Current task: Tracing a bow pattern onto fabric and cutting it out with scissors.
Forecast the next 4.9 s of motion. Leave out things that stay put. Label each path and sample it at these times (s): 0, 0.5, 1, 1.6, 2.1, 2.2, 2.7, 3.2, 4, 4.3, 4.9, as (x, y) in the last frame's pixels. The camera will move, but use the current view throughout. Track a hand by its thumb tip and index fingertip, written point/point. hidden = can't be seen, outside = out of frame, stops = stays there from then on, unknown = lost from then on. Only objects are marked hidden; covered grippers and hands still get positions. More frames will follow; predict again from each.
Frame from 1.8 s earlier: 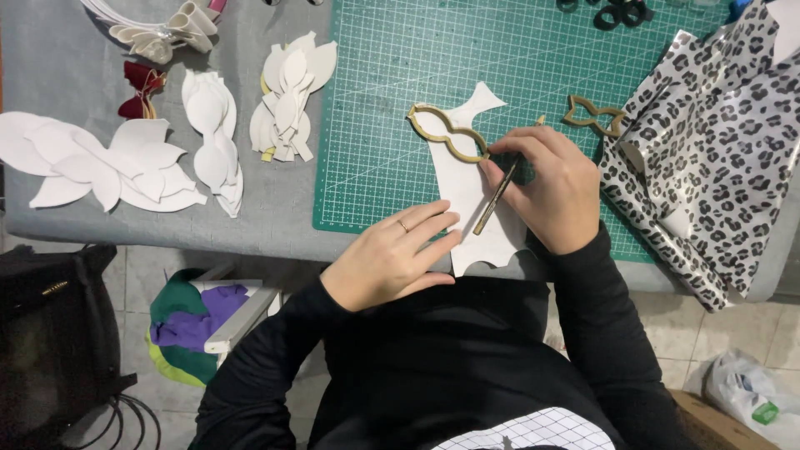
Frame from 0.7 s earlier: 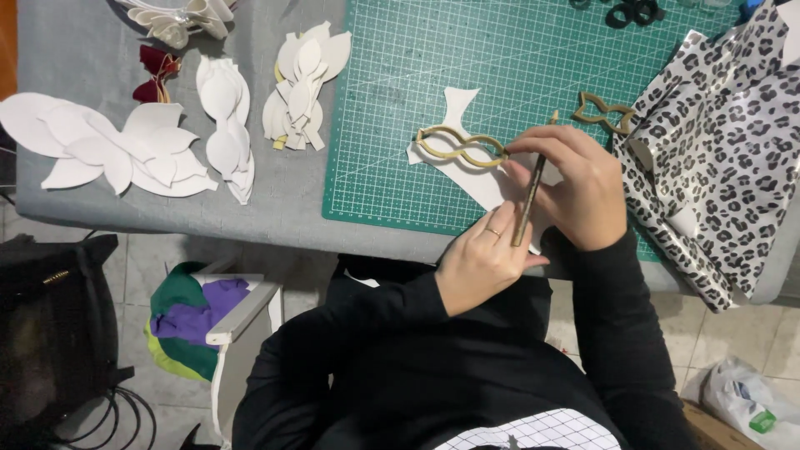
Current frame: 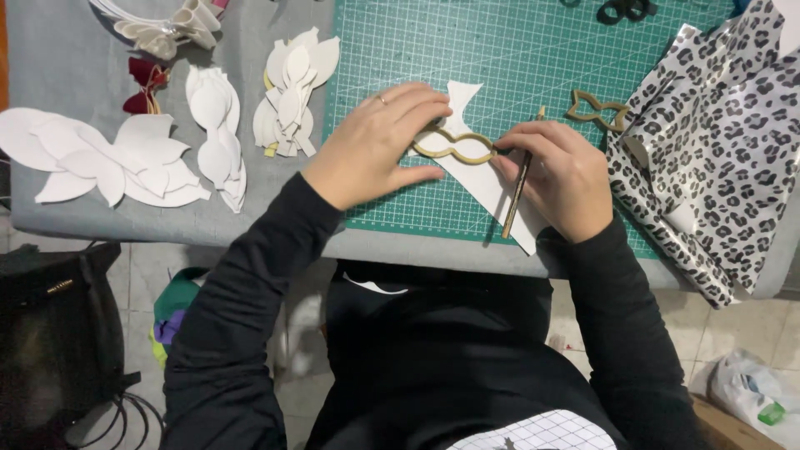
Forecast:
brown pencil: (524, 172) (525, 171) (524, 167) (525, 167) (525, 166) (525, 166) (524, 166) (524, 166) (650, 110) (571, 72) (568, 70)
left hand: (442, 176)/(443, 107) (439, 180)/(449, 107) (442, 175)/(449, 110) (443, 163)/(443, 115) (438, 153)/(437, 123) (437, 154)/(436, 124) (434, 152)/(434, 124) (436, 151)/(431, 125) (441, 153)/(431, 136) stops
right hand: (496, 161)/(504, 142) (499, 159)/(508, 141) (497, 154)/(506, 136) (497, 155)/(506, 138) (497, 155)/(505, 137) (497, 155)/(504, 137) (497, 154)/(505, 138) (496, 154)/(505, 137) (559, 119)/(558, 99) (539, 91)/(548, 84) (533, 89)/(539, 86)

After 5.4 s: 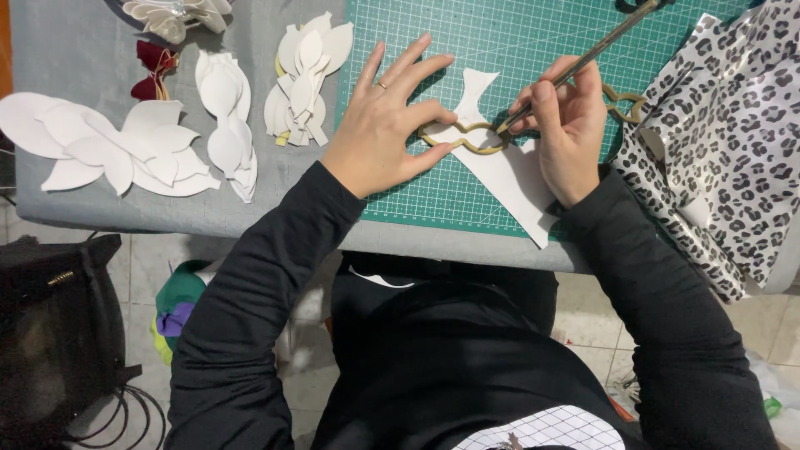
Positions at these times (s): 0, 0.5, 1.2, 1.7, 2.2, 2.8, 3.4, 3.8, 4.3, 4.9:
brown pencil: (579, 66) (532, 115) (500, 142) (514, 122) (539, 86) (541, 104) (507, 135) (523, 149) (543, 148) (569, 129)
right hand: (541, 85)/(548, 82) (470, 125)/(495, 111) (442, 139)/(464, 133) (460, 132)/(484, 124) (483, 119)/(504, 104) (487, 127)/(503, 103) (453, 136)/(482, 129) (469, 136)/(495, 134) (485, 137)/(511, 137) (513, 124)/(540, 122)

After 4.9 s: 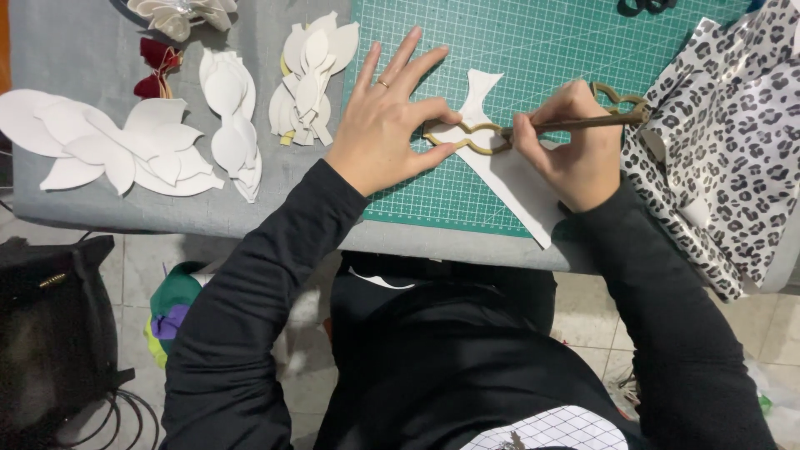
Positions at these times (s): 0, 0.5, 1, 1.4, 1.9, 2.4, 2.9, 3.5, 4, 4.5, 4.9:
gold double-oval bow template: (468, 136) (468, 136) (464, 132) (466, 132) (465, 128) (421, 135) (456, 213) (495, 159) stops
brown pencil: (572, 125) (576, 130) (555, 120) (568, 100) (582, 102) (683, 243) (640, 214) (593, 182) stops
left hand: (451, 149)/(445, 131) (453, 148)/(444, 131) (449, 146)/(443, 126) (452, 146)/(444, 126) (451, 142)/(442, 122) (405, 160)/(394, 122) (439, 233)/(436, 198) (480, 176)/(479, 142) (478, 188)/(471, 140) (480, 178)/(471, 146) (480, 176)/(472, 148)
right hand: (516, 120)/(544, 118) (522, 128)/(552, 124) (498, 124)/(525, 118) (514, 121)/(539, 109) (527, 121)/(553, 107) (652, 197)/(665, 191) (600, 214)/(591, 202) (533, 178)/(544, 151) stops

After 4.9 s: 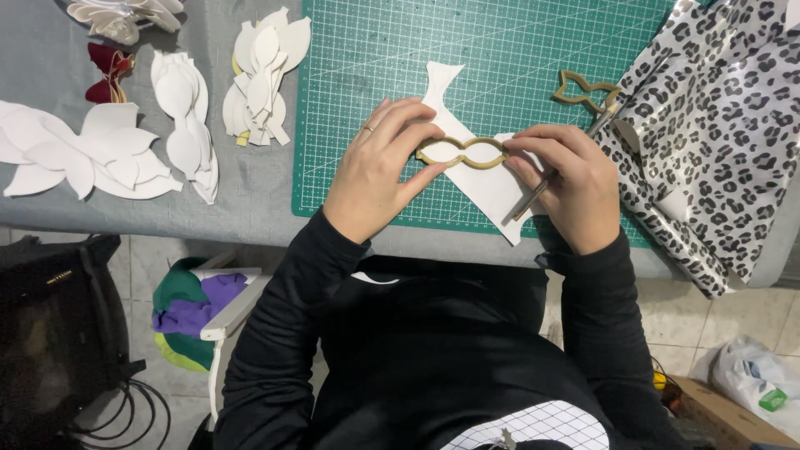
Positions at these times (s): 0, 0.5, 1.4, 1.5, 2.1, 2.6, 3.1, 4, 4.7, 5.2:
left hand: (446, 167)/(435, 138) (445, 169)/(435, 139) (445, 167)/(434, 138) (445, 168)/(435, 138) (444, 168)/(435, 137) (444, 169)/(436, 137) (445, 169)/(439, 137) (442, 166)/(434, 135) (446, 172)/(436, 118) (445, 167)/(433, 136)

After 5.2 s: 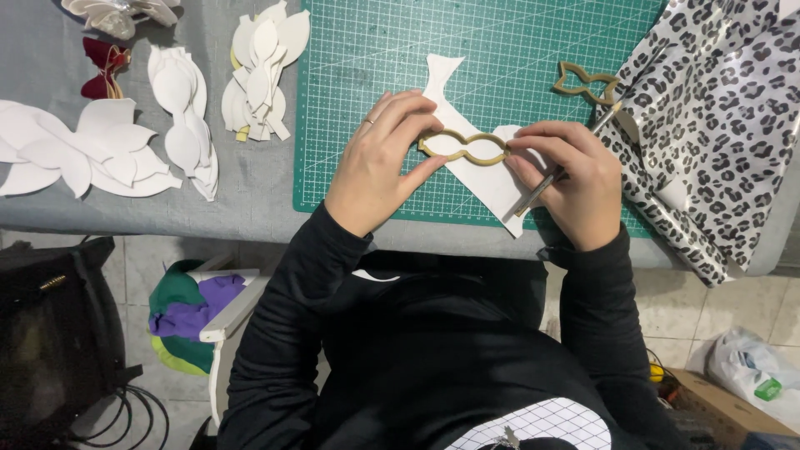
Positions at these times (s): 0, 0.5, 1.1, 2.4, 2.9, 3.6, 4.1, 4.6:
brown pencil: (569, 160) (568, 159) (569, 161) (642, 125) (526, 136) (506, 145) (516, 129) (533, 100)
right hand: (510, 159)/(517, 140) (511, 160)/(517, 141) (510, 160)/(517, 141) (600, 112)/(588, 111) (478, 135)/(508, 124) (456, 143)/(483, 132) (469, 134)/(496, 122) (488, 121)/(511, 106)

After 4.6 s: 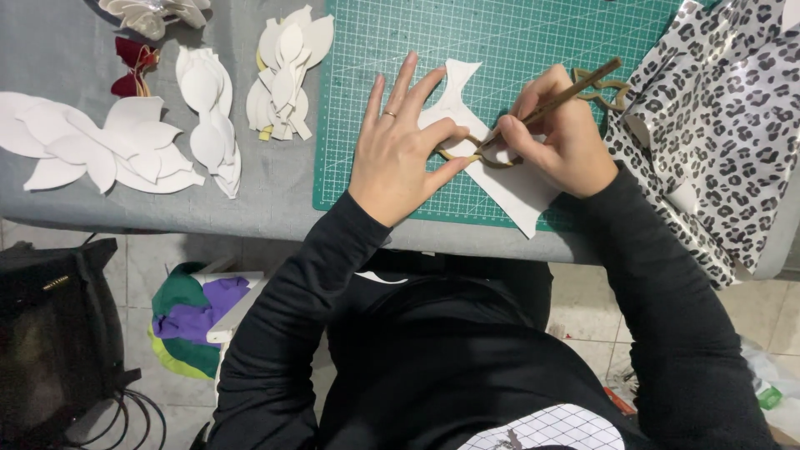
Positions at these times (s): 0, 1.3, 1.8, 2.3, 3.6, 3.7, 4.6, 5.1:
gold double-oval bow template: (480, 150) (477, 154) (478, 151) (477, 150) (476, 148) (477, 149) (470, 23) (516, 26)
brown pencil: (549, 105) (522, 153) (548, 178) (579, 144) (566, 141) (574, 141) (774, 188) (648, 112)
left hand: (467, 163)/(454, 142) (461, 166)/(451, 147) (465, 162)/(452, 145) (466, 163)/(452, 144) (464, 161)/(453, 141) (466, 161)/(452, 140) (449, 39)/(439, 7) (500, 71)/(512, 22)
right hand: (504, 125)/(526, 111) (477, 156)/(503, 142) (499, 173)/(508, 168) (525, 141)/(556, 135) (518, 147)/(545, 140) (526, 148)/(553, 140) (724, 156)/(746, 145) (616, 115)/(638, 78)

